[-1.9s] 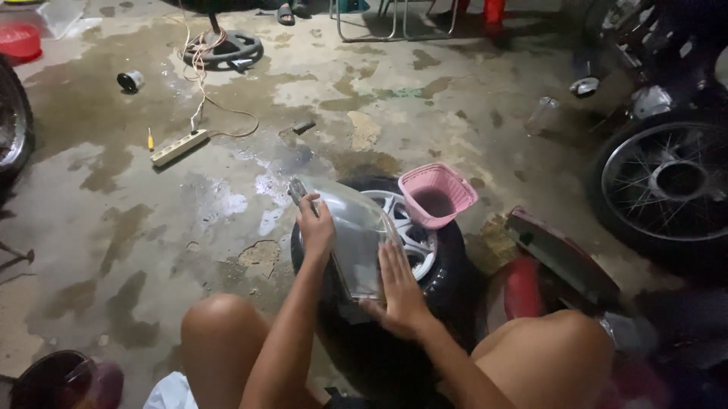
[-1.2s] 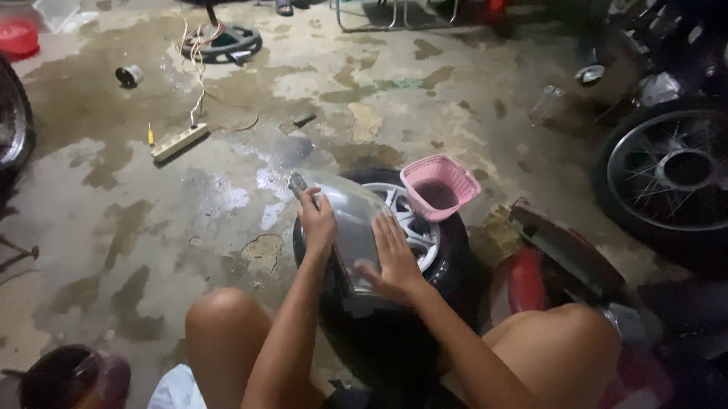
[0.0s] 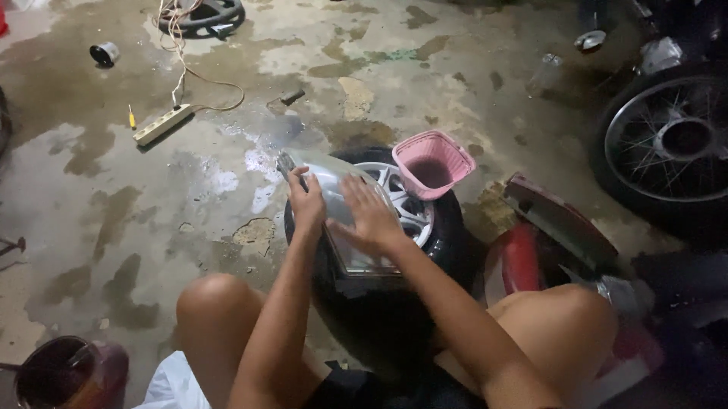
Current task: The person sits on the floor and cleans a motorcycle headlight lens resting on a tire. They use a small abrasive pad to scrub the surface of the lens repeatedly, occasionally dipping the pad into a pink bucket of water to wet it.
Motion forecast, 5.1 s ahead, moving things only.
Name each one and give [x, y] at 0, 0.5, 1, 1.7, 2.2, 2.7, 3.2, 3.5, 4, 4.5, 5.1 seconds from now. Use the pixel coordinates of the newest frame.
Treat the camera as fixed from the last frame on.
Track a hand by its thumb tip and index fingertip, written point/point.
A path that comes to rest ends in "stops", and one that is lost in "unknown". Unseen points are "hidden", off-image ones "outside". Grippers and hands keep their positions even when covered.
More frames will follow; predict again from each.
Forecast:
clear plastic headlight assembly: [344, 215] [351, 212] [350, 214] [355, 210] [353, 211] [347, 215] [339, 233] [343, 235] [345, 230] [341, 230] [338, 226]
small abrasive pad: [353, 183] [380, 249] hidden hidden hidden hidden hidden hidden hidden hidden hidden
left hand: [311, 175]/[307, 169] [317, 177]/[311, 168] [316, 173]/[313, 166] [318, 167]/[322, 154] [321, 173]/[322, 155] [337, 215]/[316, 181] [333, 227]/[295, 219] [324, 224]/[293, 223] [322, 218]/[294, 217] [316, 220]/[289, 217] [341, 219]/[329, 191]
right hand: [326, 227]/[338, 181] [355, 306]/[369, 250] [326, 302]/[339, 234] [326, 275]/[340, 211] [300, 214]/[320, 170] [302, 164]/[331, 153] [295, 158]/[307, 161] [302, 169]/[312, 169] [337, 307]/[349, 251] [287, 206]/[303, 181] [334, 250]/[343, 205]

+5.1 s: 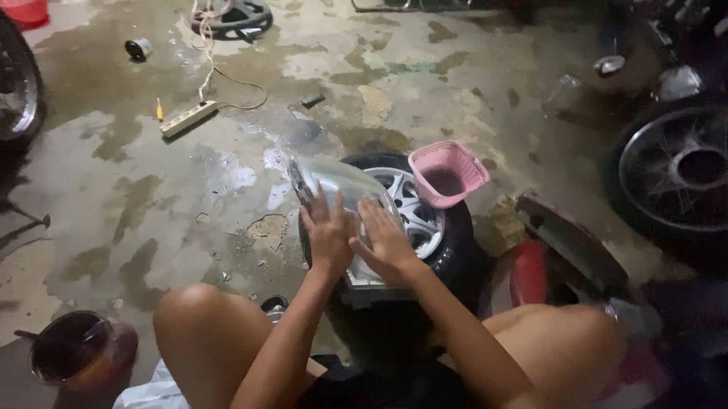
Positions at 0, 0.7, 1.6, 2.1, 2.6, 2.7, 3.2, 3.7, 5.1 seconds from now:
left hand: [354, 216]/[344, 188] [353, 213]/[342, 187] [367, 210]/[346, 184] [366, 205]/[343, 182] [374, 210]/[351, 182] [374, 208]/[349, 180] [371, 203]/[348, 179] [371, 206]/[351, 180] [369, 213]/[348, 180]
right hand: [346, 245]/[357, 203] [372, 295]/[385, 247] [381, 304]/[400, 247] [370, 199]/[376, 178] [388, 245]/[390, 212] [393, 232]/[386, 193] [389, 248]/[390, 219] [393, 176]/[379, 174] [383, 223]/[385, 192]

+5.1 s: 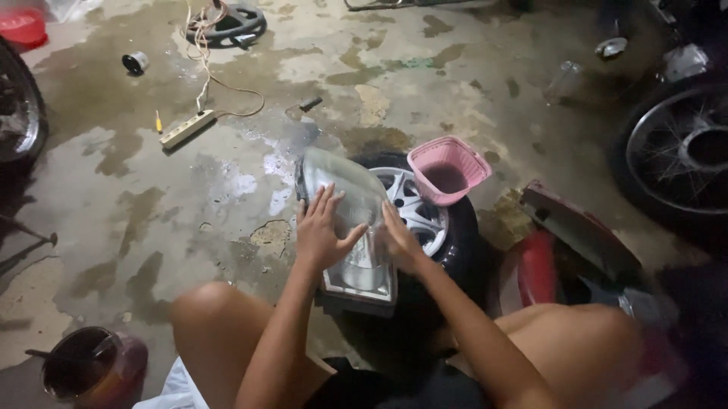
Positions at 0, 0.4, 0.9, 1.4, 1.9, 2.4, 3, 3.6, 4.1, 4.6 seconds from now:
left hand: [366, 225]/[343, 193] [366, 217]/[342, 189] [365, 221]/[332, 184] [368, 223]/[335, 185] [375, 224]/[342, 187] [370, 217]/[335, 181] [370, 215]/[340, 180] [369, 214]/[342, 182] [370, 215]/[344, 180] [376, 213]/[348, 180]
right hand: [382, 233]/[383, 202] [376, 205]/[378, 194] [381, 187]/[378, 180] [378, 250]/[390, 220] [381, 269]/[393, 236] [385, 231]/[383, 205] [367, 207]/[381, 181] [377, 172]/[377, 174] [365, 216]/[379, 179] [390, 240]/[396, 215]

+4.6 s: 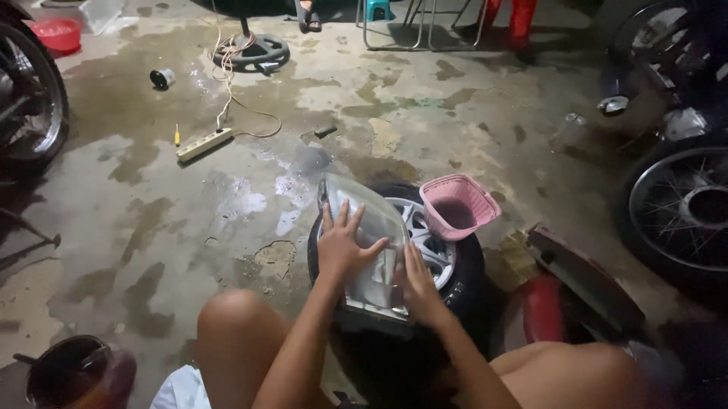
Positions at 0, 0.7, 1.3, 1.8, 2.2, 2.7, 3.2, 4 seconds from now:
small abrasive pad: hidden hidden hidden hidden hidden [412, 288] [409, 265] [406, 233]
right hand: [398, 267]/[404, 243] [395, 237]/[400, 221] [394, 283]/[403, 250] [395, 265]/[403, 230] [398, 220]/[399, 209] [382, 333]/[404, 287] [391, 230]/[402, 216] [382, 260]/[401, 229]

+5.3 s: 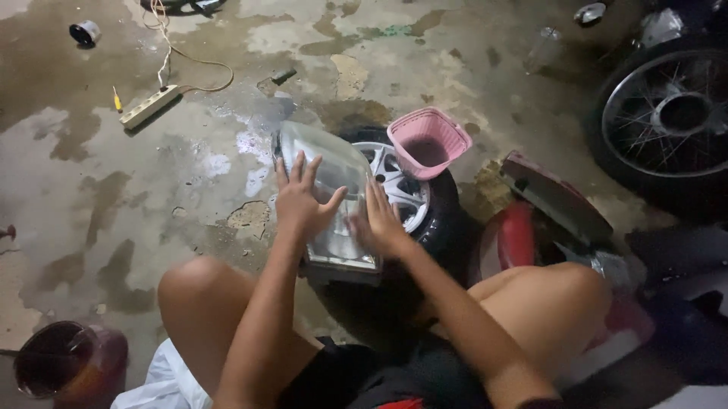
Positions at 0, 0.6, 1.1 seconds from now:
small abrasive pad: hidden [375, 223] [367, 178]
right hand: [352, 218]/[365, 181] [352, 264]/[366, 221] [334, 214]/[357, 179]

